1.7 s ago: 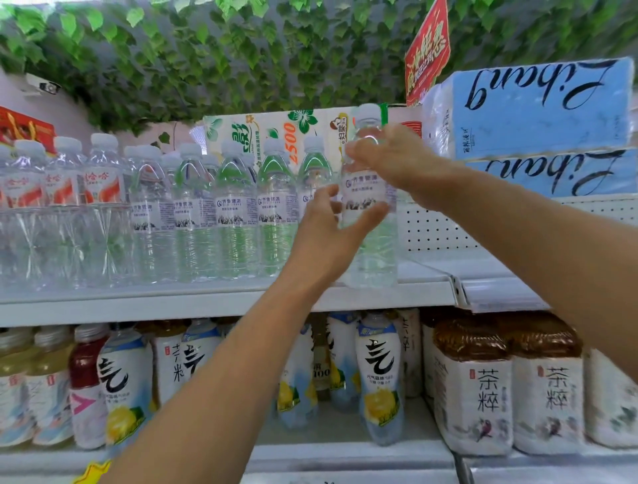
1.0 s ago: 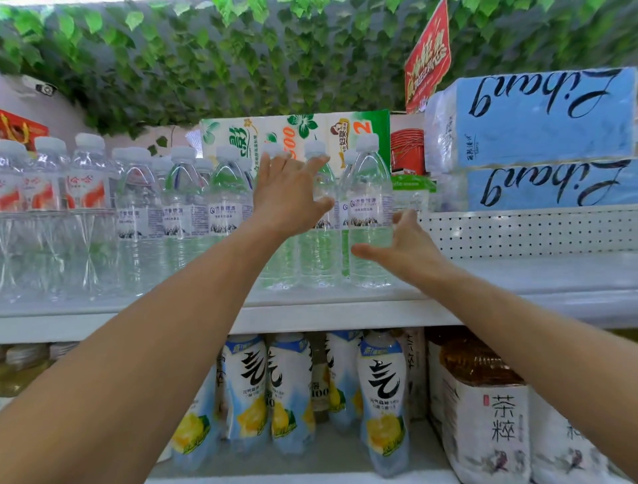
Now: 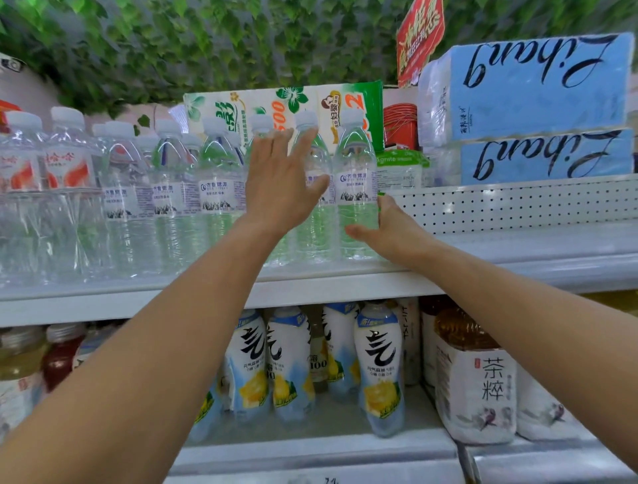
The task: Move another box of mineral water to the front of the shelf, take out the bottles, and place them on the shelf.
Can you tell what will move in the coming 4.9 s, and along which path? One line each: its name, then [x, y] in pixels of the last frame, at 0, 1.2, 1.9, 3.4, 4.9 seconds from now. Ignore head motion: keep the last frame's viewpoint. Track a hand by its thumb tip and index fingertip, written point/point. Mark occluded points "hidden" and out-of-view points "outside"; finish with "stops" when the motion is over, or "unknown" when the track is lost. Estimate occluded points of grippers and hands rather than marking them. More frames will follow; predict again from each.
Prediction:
clear water bottle with white cap: [356, 190] hidden hidden hidden [375, 178]
clear water bottle with white cap: hidden hidden outside outside [477, 160]
clear water bottle with white cap: hidden hidden outside outside [395, 256]
left hand: [327, 174]/[310, 127] outside outside outside [433, 240]/[407, 239]
right hand: [342, 225]/[368, 200] outside outside outside [449, 174]/[445, 163]

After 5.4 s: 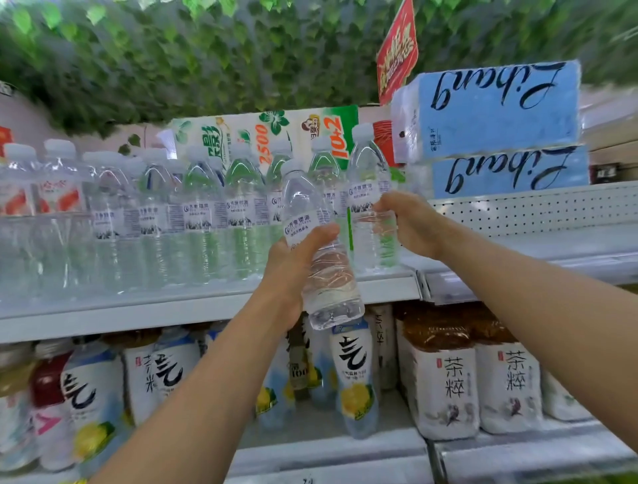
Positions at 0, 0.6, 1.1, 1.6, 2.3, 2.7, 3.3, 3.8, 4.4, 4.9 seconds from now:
clear water bottle with white cap: [316, 245] [326, 236] [326, 241] [332, 243] [383, 183] [369, 202] stops
left hand: [338, 229]/[328, 232] [355, 211]/[331, 222] [353, 217]/[337, 222] [363, 218]/[337, 228] [330, 195]/[317, 187] [334, 193]/[328, 151] [333, 197]/[327, 153] [333, 197]/[327, 154] [363, 279]/[351, 246] outside/[524, 413]
right hand: [368, 210]/[361, 203] [365, 241]/[378, 225] [352, 240]/[370, 224] [357, 228]/[371, 215] [370, 110]/[369, 135] [348, 143]/[361, 150] [355, 232]/[389, 201] [357, 231]/[383, 207] [412, 280]/[416, 249] [569, 462]/[559, 408]

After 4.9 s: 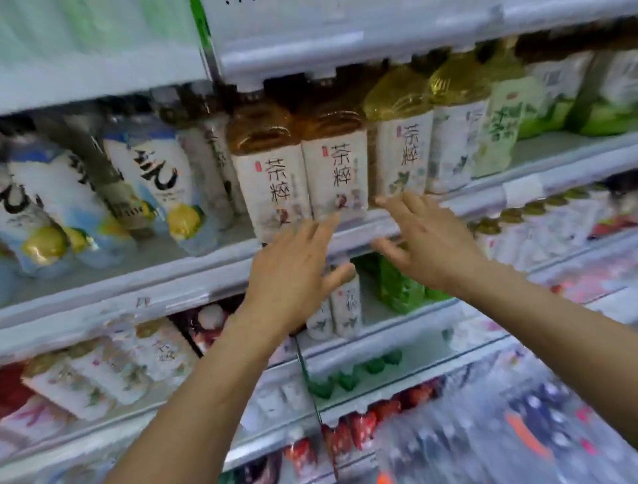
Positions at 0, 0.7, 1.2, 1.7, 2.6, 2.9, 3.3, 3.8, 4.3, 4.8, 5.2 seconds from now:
clear water bottle with white cap: hidden hidden [452, 482] [460, 483] [484, 359] [530, 291] [595, 188] outside outside outside outside
clear water bottle with white cap: hidden hidden outside outside [445, 372] [457, 309] [433, 226] [275, 69] outside outside outside
left hand: [354, 256]/[338, 202] [435, 422]/[415, 407] outside outside [495, 368]/[431, 361] [512, 300]/[438, 294] [507, 204]/[398, 201] [340, 7]/[285, 31] outside outside outside
right hand: [371, 235]/[377, 195] [480, 394]/[475, 377] outside/[465, 477] outside/[462, 481] [479, 385]/[470, 370] [496, 316]/[487, 294] [507, 220]/[489, 207] outside outside outside outside

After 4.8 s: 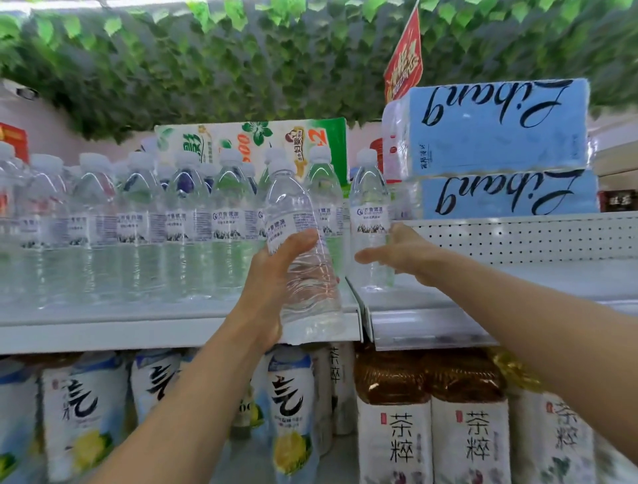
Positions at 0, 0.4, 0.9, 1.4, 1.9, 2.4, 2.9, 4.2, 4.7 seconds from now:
clear water bottle with white cap: [300, 250] [306, 252] [324, 251] [393, 197] [371, 217] [369, 220] [365, 220] hidden hidden
left hand: [321, 237]/[321, 239] [332, 233]/[330, 242] [359, 236]/[315, 231] [359, 178]/[331, 172] [334, 182]/[326, 144] [336, 196]/[329, 155] [336, 196]/[328, 156] outside outside
right hand: [353, 258]/[377, 237] [345, 254]/[372, 235] [359, 196]/[380, 190] [351, 158]/[376, 144] [341, 221]/[373, 191] [353, 256]/[382, 228] [352, 255]/[385, 223] outside outside

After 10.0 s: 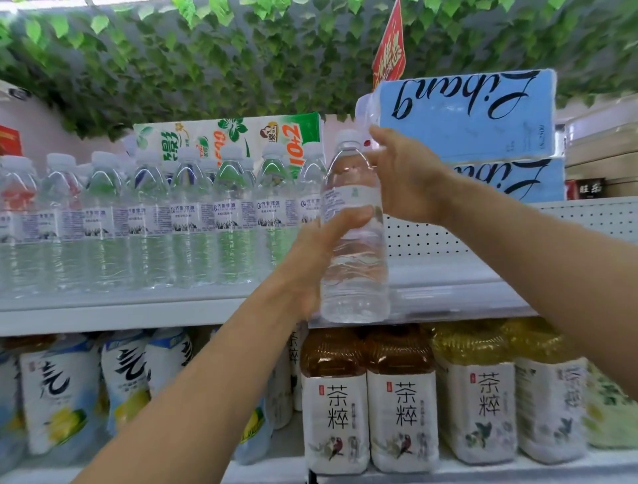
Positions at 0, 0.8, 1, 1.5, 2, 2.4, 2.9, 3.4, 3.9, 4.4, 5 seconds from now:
clear water bottle with white cap: [353, 228] [426, 214] [413, 215] [387, 185] [366, 207] [360, 208] [357, 210] [363, 207] hidden hidden hidden
left hand: [380, 219]/[377, 222] [454, 234]/[468, 234] [450, 235]/[427, 233] [328, 184]/[317, 155] [327, 203]/[319, 154] [331, 209]/[320, 157] [330, 208]/[318, 157] [385, 266]/[359, 212] outside outside outside
right hand: [368, 131]/[333, 169] [394, 123]/[382, 144] [384, 119]/[388, 139] [373, 106]/[385, 117] [354, 234]/[378, 212] [351, 240]/[361, 224] [343, 241]/[362, 223] [416, 262]/[432, 215] outside/[621, 481] outside outside

